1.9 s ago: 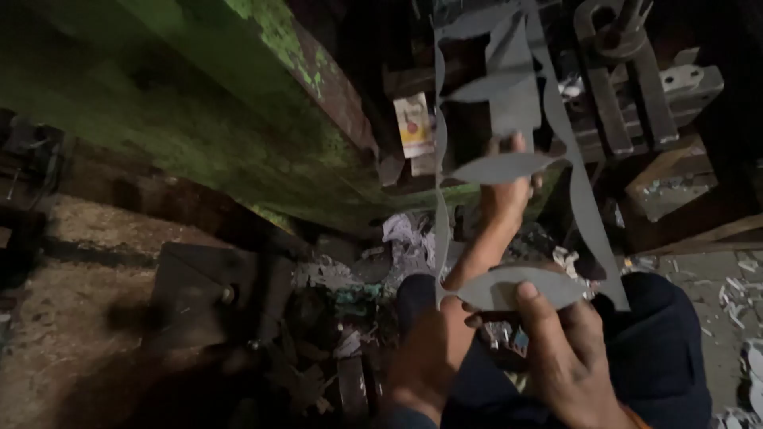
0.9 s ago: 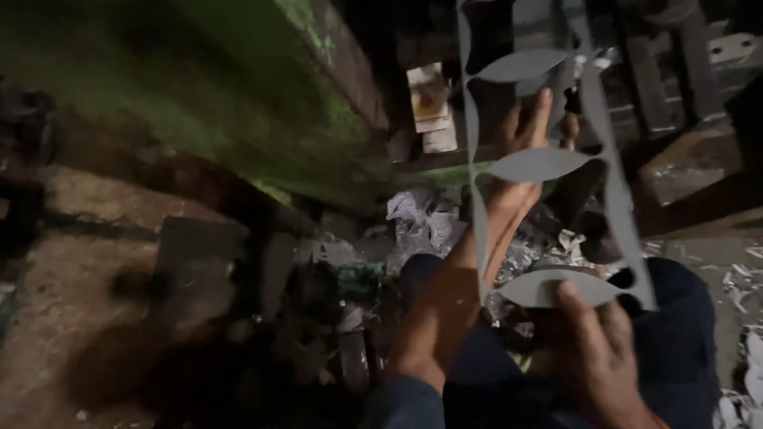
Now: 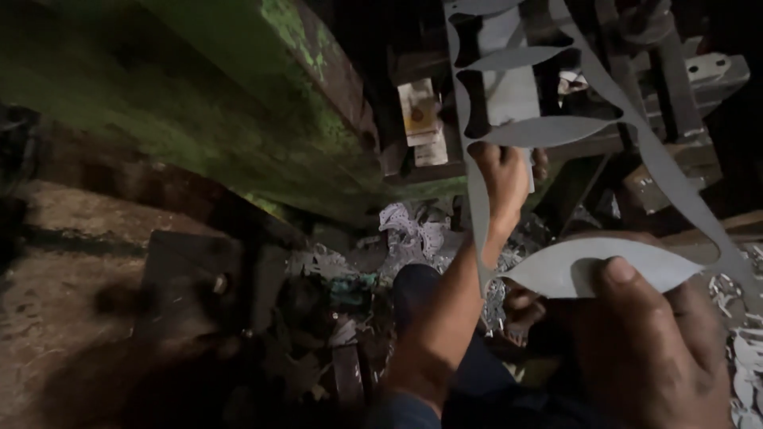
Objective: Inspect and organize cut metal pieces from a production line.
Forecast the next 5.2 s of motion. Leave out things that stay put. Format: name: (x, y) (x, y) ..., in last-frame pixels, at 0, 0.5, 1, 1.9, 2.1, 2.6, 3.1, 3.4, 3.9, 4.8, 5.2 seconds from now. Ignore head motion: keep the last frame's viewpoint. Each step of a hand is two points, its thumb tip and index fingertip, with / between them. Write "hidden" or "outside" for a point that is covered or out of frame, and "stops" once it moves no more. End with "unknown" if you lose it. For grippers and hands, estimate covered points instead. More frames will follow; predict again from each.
punched metal skeleton sheet with embossed sections: (548, 129) (543, 143) (539, 144) (595, 240) (572, 197) (532, 249) (540, 258) (537, 254) (548, 262) (550, 258) (581, 222)
narrow flat notched metal strip: (509, 89) (512, 59) (514, 126) (508, 203) (512, 248) (498, 266) (498, 274) (496, 277) (500, 274) (499, 274) (489, 264)
left hand: (519, 120)/(539, 136) (521, 108)/(523, 110) (521, 182)/(537, 191) (518, 294)/(518, 284) (519, 304)/(516, 293) (501, 305)/(510, 311) (501, 307)/(517, 314) (499, 308)/(510, 314) (505, 289)/(509, 308) (503, 290)/(513, 307) (498, 286)/(501, 290)
right hand: (609, 263)/(569, 258) (591, 313)/(579, 281) (588, 284)/(567, 280) (625, 288)/(583, 256) (613, 351)/(576, 322) (576, 405)/(547, 378) (579, 396)/(546, 378) (579, 400)/(555, 378) (599, 402)/(557, 390) (595, 407)/(560, 386) (683, 421)/(643, 405)

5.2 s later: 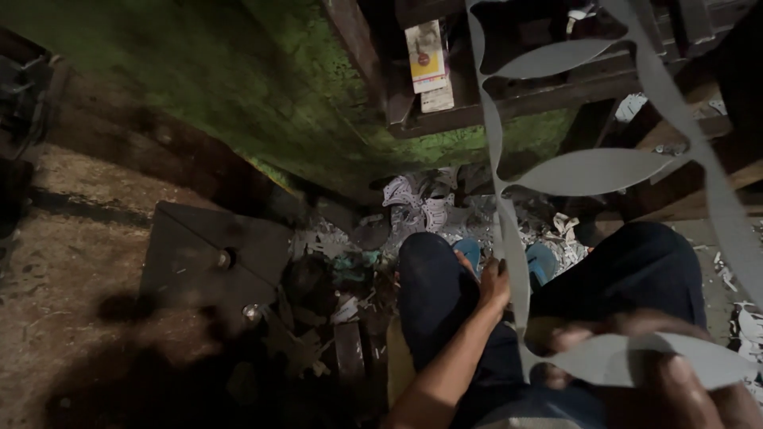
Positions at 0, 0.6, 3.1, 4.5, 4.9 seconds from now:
punched metal skeleton sheet with embossed sections: (596, 170) (565, 164) hidden (648, 233) (725, 232)
narrow flat notched metal strip: (498, 238) (486, 179) (439, 232) hidden hidden
left hand: (506, 260)/(509, 265) (498, 218)/(511, 224) (449, 261)/(455, 274) (569, 160)/(606, 171) (675, 329)/(720, 362)
right hand: (692, 362)/(652, 345) (708, 213)/(672, 204) unknown

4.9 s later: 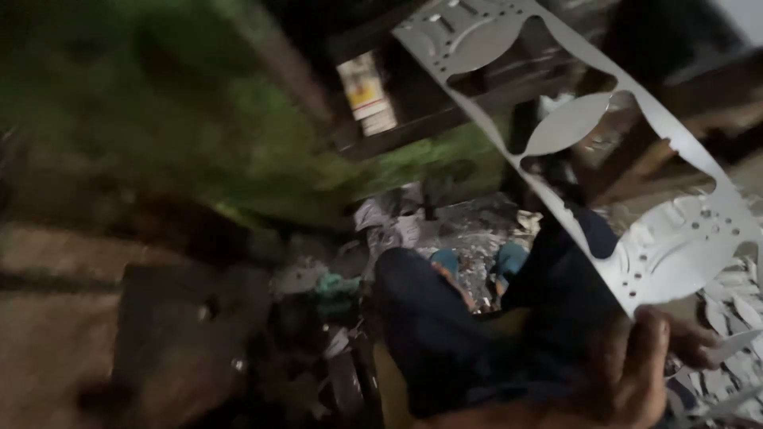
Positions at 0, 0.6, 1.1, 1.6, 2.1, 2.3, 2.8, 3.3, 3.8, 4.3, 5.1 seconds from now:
punched metal skeleton sheet with embossed sections: (638, 203) outside outside hidden hidden hidden hidden hidden hidden hidden hidden
left hand: (611, 296)/(655, 318) outside (762, 287)/(758, 274) (532, 249)/(530, 250) (477, 260)/(474, 259) (471, 263)/(469, 259) (476, 262)/(477, 259) (468, 268)/(465, 262) (471, 267)/(481, 270) (477, 272)/(481, 271) (474, 259)/(474, 257)

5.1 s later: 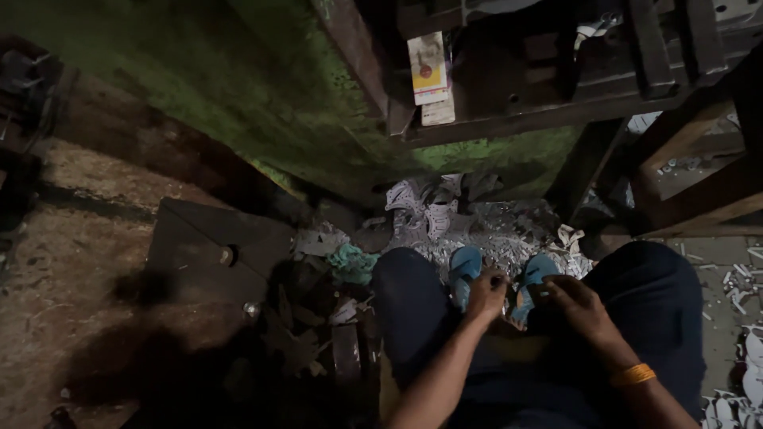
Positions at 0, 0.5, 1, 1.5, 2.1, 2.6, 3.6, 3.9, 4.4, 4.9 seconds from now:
punched metal skeleton sheet with leaf-shaped rungs: hidden hidden hidden (529, 50) (529, 50) (530, 69) (526, 90) (532, 78) (545, 164) (551, 189)
left hand: (505, 280)/(505, 276) (510, 279)/(509, 278) (505, 276)/(507, 278) (513, 278)/(509, 276) (512, 277)/(507, 273) (513, 277)/(506, 274) (513, 276)/(509, 278) (513, 275)/(507, 273) (514, 277)/(512, 273) (497, 245)/(501, 248)
right hand: (551, 288)/(544, 282) (530, 293)/(524, 288) (528, 285)/(518, 279) (546, 218)/(529, 180) (553, 110)/(525, 102) (565, 122)/(534, 108) (554, 181)/(527, 167) (571, 178)/(543, 162) (573, 298)/(553, 268) (569, 313)/(554, 293)

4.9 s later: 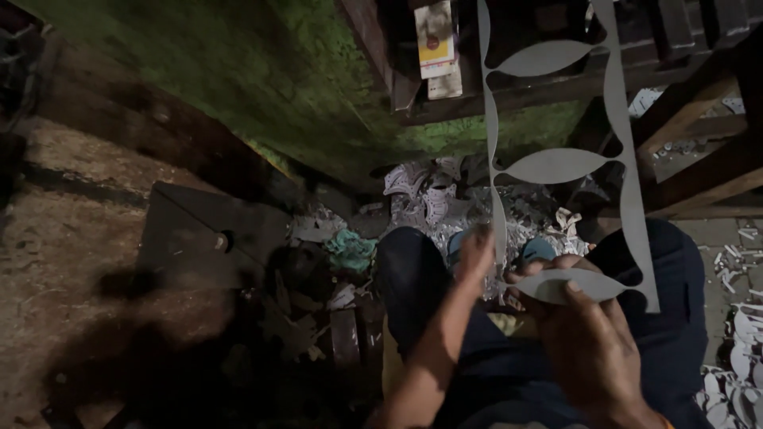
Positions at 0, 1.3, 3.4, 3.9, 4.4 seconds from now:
punched metal skeleton sheet with leaf-shaped rungs: (557, 163) (551, 133) (562, 154) stops
left hand: (495, 228)/(499, 231) (488, 51)/(496, 47) (493, 136)/(503, 124) (492, 136)/(505, 127) (490, 57)/(514, 37)

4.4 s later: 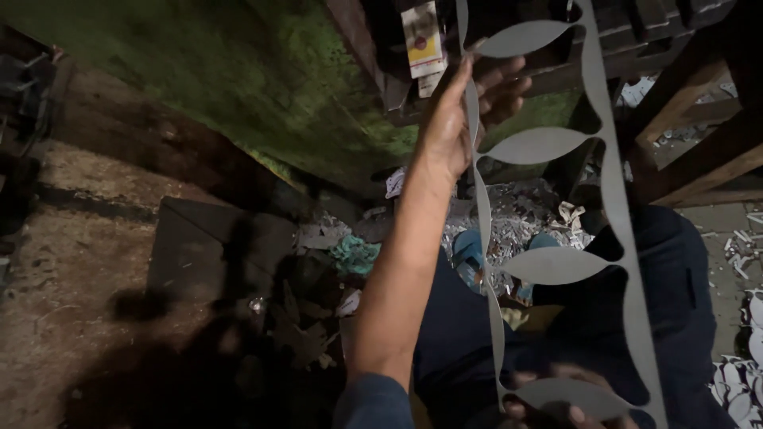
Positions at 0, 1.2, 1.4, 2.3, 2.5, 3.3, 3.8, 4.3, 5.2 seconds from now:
punched metal skeleton sheet with leaf-shaped rungs: (539, 147) (531, 134) (665, 117) hidden hidden hidden hidden hidden hidden
left hand: (463, 61)/(486, 40) (614, 287)/(622, 245) outside (561, 255)/(562, 250) (509, 263)/(511, 262) (508, 259)/(508, 257) (517, 263)/(517, 259) stops
right hand: (612, 403)/(569, 365) (660, 392)/(648, 395) (685, 370)/(664, 356) (669, 362)/(653, 358) (700, 315)/(684, 310) (565, 258)/(552, 255) stops

